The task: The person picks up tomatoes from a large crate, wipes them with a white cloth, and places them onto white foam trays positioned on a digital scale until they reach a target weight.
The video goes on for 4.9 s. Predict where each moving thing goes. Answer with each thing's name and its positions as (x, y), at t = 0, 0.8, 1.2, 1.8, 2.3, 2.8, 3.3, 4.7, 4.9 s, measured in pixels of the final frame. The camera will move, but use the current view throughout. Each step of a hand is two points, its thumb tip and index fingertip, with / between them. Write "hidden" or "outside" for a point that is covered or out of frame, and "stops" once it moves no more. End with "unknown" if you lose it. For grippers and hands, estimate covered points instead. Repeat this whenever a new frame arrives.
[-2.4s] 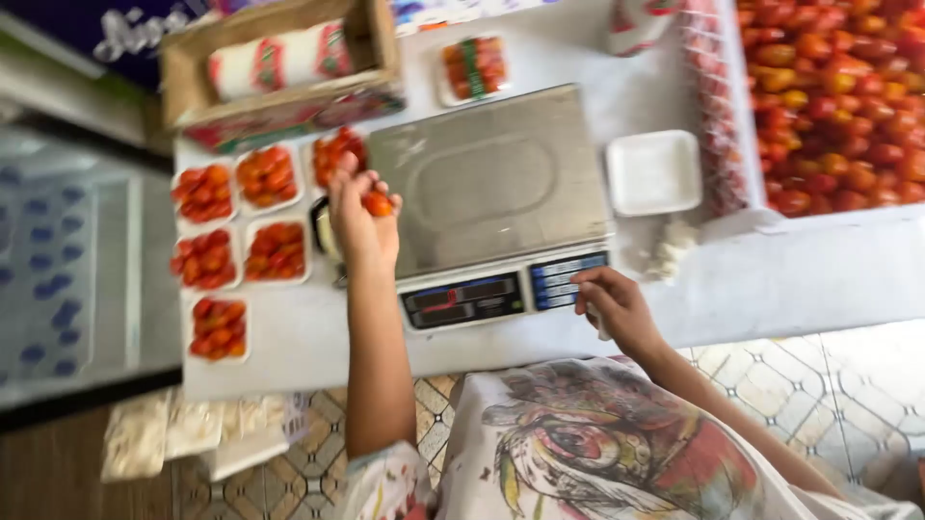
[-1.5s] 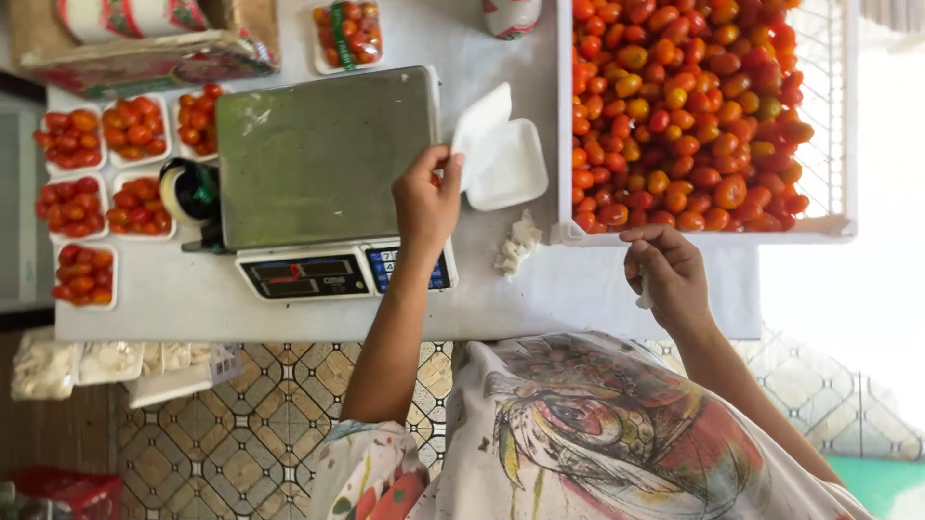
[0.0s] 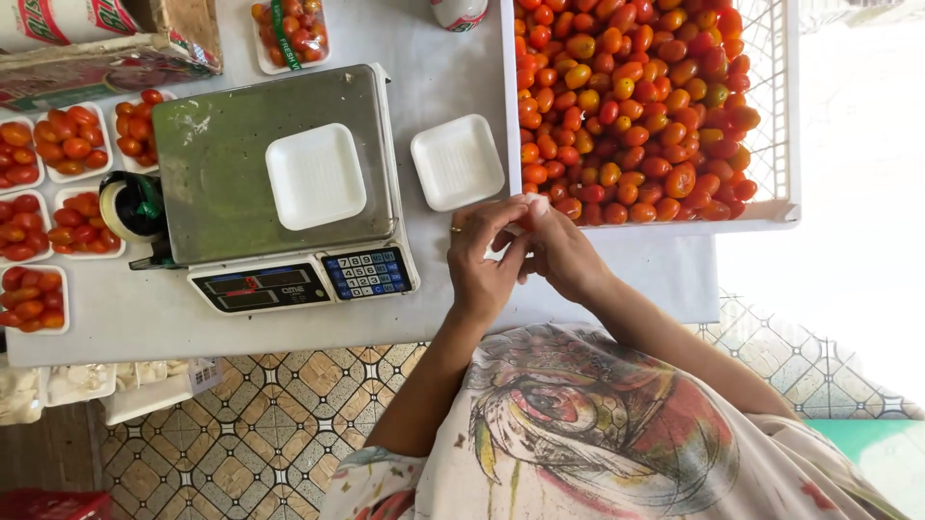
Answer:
small white cloth: hidden (552, 232) (600, 224) (723, 204) (643, 140) (626, 167) (645, 150) (631, 167) (647, 117)
small red tomato: (523, 221) (322, 162) (322, 141) stops
plump red tomato: hidden hidden hidden (568, 50) (566, 163) (572, 167) (596, 128) hidden hidden
left hand: (535, 222)/(525, 207) (339, 171)/(320, 151) (499, 82)/(506, 61) (569, 44)/(568, 28) (618, 152)/(617, 114) (617, 148)/(620, 116) (603, 154)/(598, 114) (603, 157)/(602, 120) (628, 180)/(619, 138)
right hand: (535, 197)/(498, 212) (551, 203)/(532, 242) (599, 231)/(584, 199) (706, 212)/(708, 183) (645, 119)/(622, 85) (631, 150)/(609, 118) (632, 128)/(630, 96) (636, 152)/(636, 108) (629, 94)/(603, 84)

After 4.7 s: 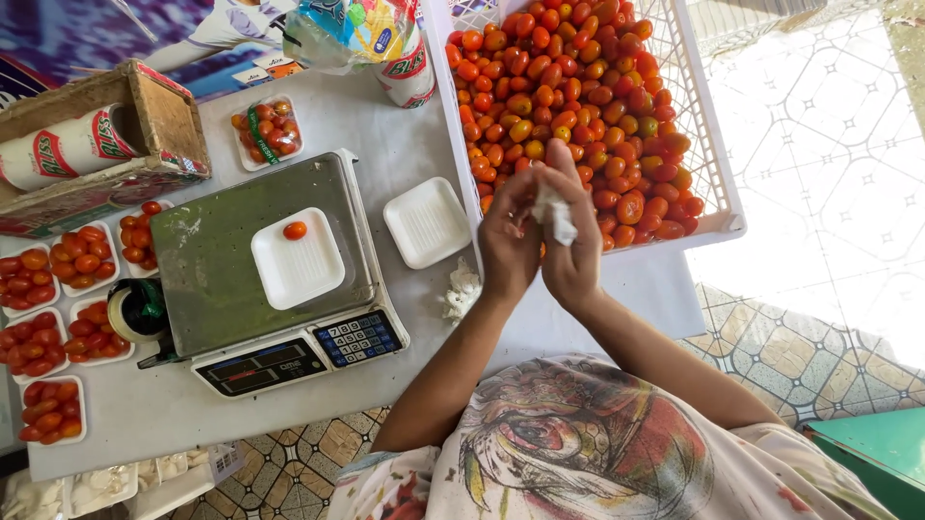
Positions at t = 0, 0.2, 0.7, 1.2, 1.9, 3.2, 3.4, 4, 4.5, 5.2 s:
white foam tray: (428, 222) (428, 222) (428, 222) (428, 222) (428, 222) (428, 222) (425, 221) (408, 200) (421, 223) (419, 223)
small white cloth: (554, 214) (561, 169) hidden hidden (545, 235) (589, 211) hidden hidden hidden hidden
plump red tomato: hidden hidden (536, 197) (540, 201) (520, 223) (300, 250) stops
oval red tomato: hidden hidden hidden hidden hidden hidden hidden hidden (540, 53) (536, 120)
left hand: (545, 202)/(536, 171) (567, 220)/(551, 186) (551, 213)/(527, 183) (558, 212)/(543, 179) (536, 228)/(536, 200) (415, 197)/(416, 181) (400, 190)/(409, 187) (382, 192)/(379, 185) (419, 192)/(415, 170) (519, 171)/(511, 145)
right hand: (554, 201)/(547, 164) (540, 152)/(519, 147) (553, 191)/(540, 154) (565, 191)/(551, 166) (540, 193)/(521, 208) (575, 184)/(575, 187) (586, 109)/(583, 107) (530, 83)/(545, 66) (516, 64)/(536, 65) (511, 151)/(484, 132)

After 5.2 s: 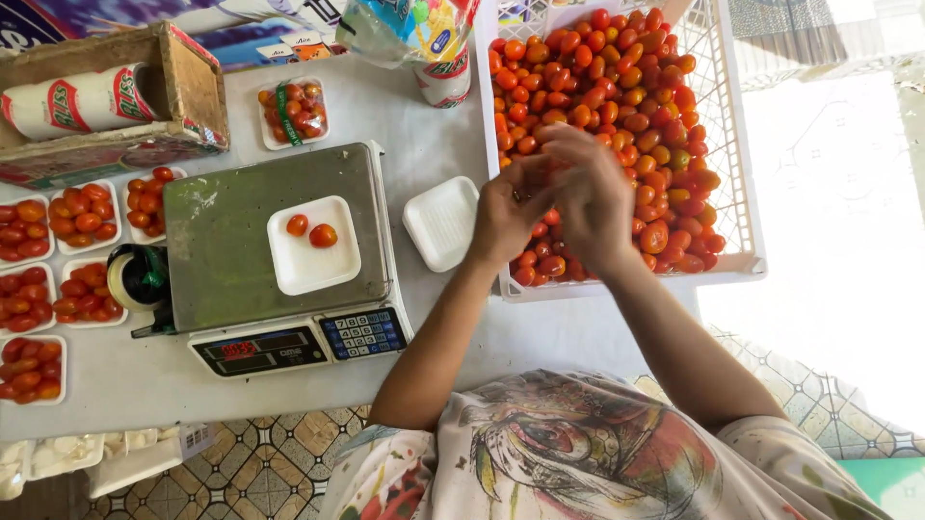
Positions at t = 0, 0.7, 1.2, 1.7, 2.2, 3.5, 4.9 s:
small white cloth: hidden (566, 200) (569, 229) (577, 223) (584, 218) hidden (596, 208)
oval red tomato: (576, 135) (567, 223) (570, 223) (573, 224) (575, 225) hidden (320, 257)
left hand: (561, 186)/(556, 159) (574, 231)/(574, 202) (568, 221)/(561, 192) (565, 232)/(557, 204) (575, 235)/(570, 200) (559, 235)/(554, 214) (319, 268)/(309, 243)
right hand: (570, 168)/(544, 145) (558, 181)/(542, 171) (556, 215)/(549, 192) (557, 211)/(536, 190) (575, 178)/(552, 172) (548, 205)/(531, 188) (599, 217)/(595, 177)

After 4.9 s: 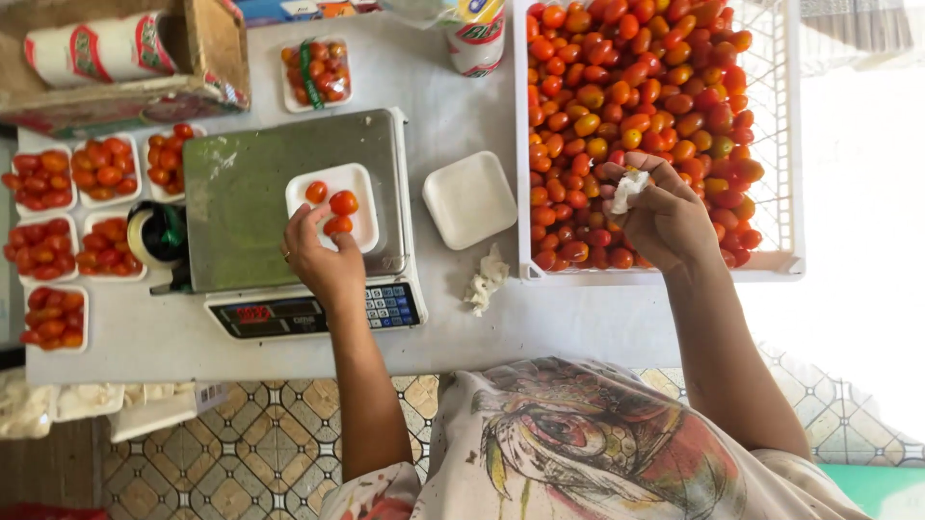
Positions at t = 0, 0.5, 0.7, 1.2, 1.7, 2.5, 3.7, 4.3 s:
small white cloth: (629, 191) (707, 199) (734, 194) (643, 133) (655, 154) hidden (626, 180) (616, 189)
small red tomato: hidden hidden hidden (594, 160) (598, 166) (606, 176) (587, 168) (599, 180)
left hand: (336, 236)/(327, 210) (565, 85)/(562, 86) (558, 79)/(564, 77) (622, 157)/(627, 142) (633, 156)/(631, 133) (620, 188)/(616, 149) (586, 173)/(586, 152) (606, 194)/(593, 166)
right hand: (630, 200)/(630, 157) (717, 195)/(709, 167) (715, 209)/(727, 177) (635, 130)/(628, 117) (654, 146)/(643, 115) (622, 138)/(597, 156) (650, 149)/(614, 151) (632, 151)/(598, 146)

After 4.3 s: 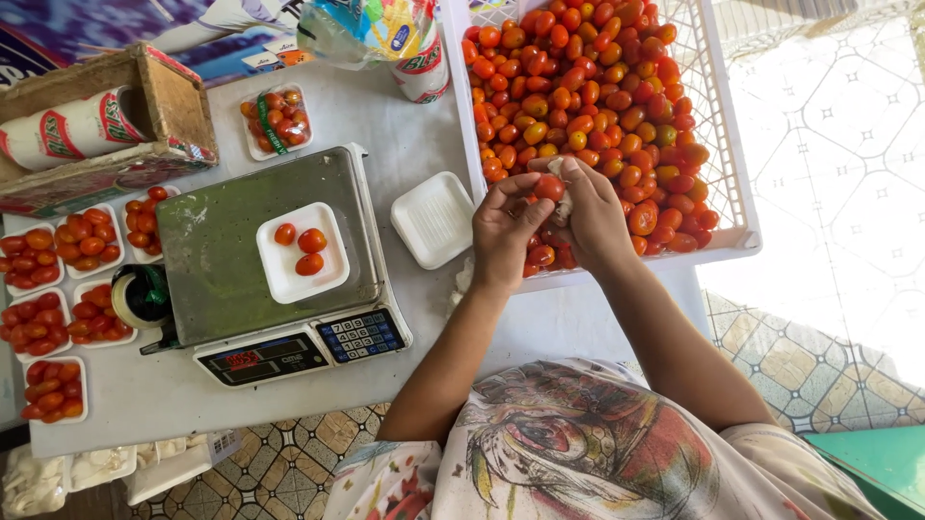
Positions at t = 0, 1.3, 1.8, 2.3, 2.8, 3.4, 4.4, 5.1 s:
small white cloth: (561, 195) (569, 206) (618, 203) (608, 206) (610, 207) (637, 190) (642, 179) (661, 189)
small red tomato: (548, 188) (280, 255) (280, 255) (293, 253) stops
orange-red tomato: hidden hidden hidden hidden hidden hidden (554, 199) (521, 142)
left hand: (551, 201)/(536, 176) (215, 257)/(219, 252) (258, 263)/(259, 248) (291, 262)/(296, 253) (282, 263)/(285, 256) (511, 162)/(513, 154) (560, 212)/(560, 183) (524, 151)/(528, 129)
right hand: (567, 158)/(538, 157) (562, 186)/(536, 193) (614, 181)/(588, 184) (602, 185)/(580, 187) (605, 187)/(582, 188) (626, 211)/(637, 155) (628, 174)/(628, 151) (650, 183)/(649, 161)

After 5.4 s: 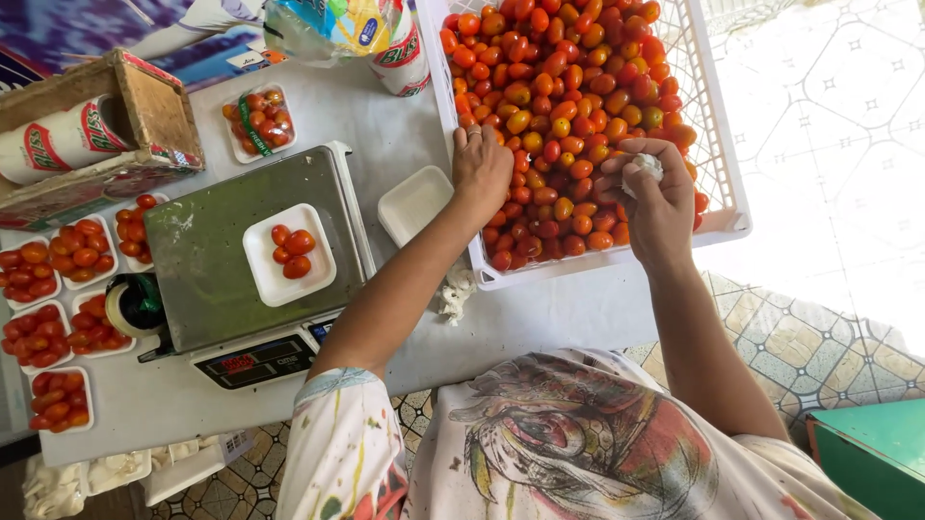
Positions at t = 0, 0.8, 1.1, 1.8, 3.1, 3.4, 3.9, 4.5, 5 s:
small white cloth: (642, 172) (577, 174) (553, 162) (543, 187) hidden hidden (515, 218) (504, 202) (482, 222)
orange-red tomato: (512, 137) (544, 170) (548, 184) (557, 215) (534, 216) (537, 229) (508, 200) (510, 229) (483, 240)
left hand: (498, 183)/(495, 166) (534, 175)/(545, 145) (555, 206)/(551, 184) (553, 222)/(557, 202) (548, 232)/(535, 200) (538, 232)/(542, 218) (514, 212)/(503, 192) (519, 240)/(501, 218) (486, 256)/(467, 237)
right hand: (630, 166)/(627, 144) (574, 169)/(563, 137) (539, 160)/(521, 159) (544, 169)/(539, 207) (561, 177)/(542, 187) (543, 188)/(535, 216) (518, 211)/(517, 255) (502, 189)/(475, 201) (485, 204)/(473, 227)

